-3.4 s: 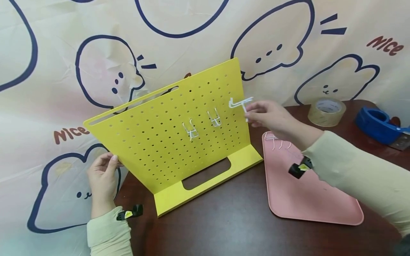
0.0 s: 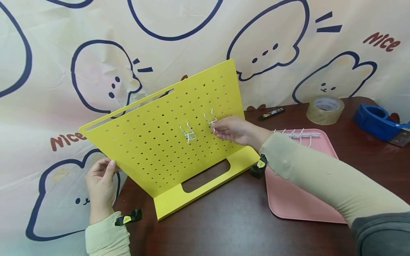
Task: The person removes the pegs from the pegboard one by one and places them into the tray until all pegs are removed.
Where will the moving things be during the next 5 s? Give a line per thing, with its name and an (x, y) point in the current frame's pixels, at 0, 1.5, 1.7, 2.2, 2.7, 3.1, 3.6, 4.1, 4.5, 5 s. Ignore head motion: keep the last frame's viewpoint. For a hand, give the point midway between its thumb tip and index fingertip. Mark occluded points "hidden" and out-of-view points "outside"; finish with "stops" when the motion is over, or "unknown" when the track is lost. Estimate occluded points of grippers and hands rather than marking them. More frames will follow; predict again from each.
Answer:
white metal peg hook: (212, 122) (274, 133) (282, 137) (291, 147) (291, 150) stops
right hand: (208, 127) (274, 138) (283, 146) (289, 155) (287, 157) (287, 159) (269, 141) (228, 126) (202, 129) (188, 136)

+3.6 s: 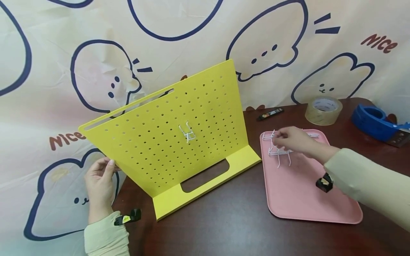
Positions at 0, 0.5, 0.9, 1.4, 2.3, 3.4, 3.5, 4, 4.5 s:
white metal peg hook: (188, 134) (188, 134) (188, 134) (188, 134) (188, 136) (282, 132) (287, 133) (299, 146) (299, 150)
right hand: (268, 141) (227, 126) (202, 129) (187, 136) (184, 143) (281, 138) (286, 140) (295, 154) (293, 158)

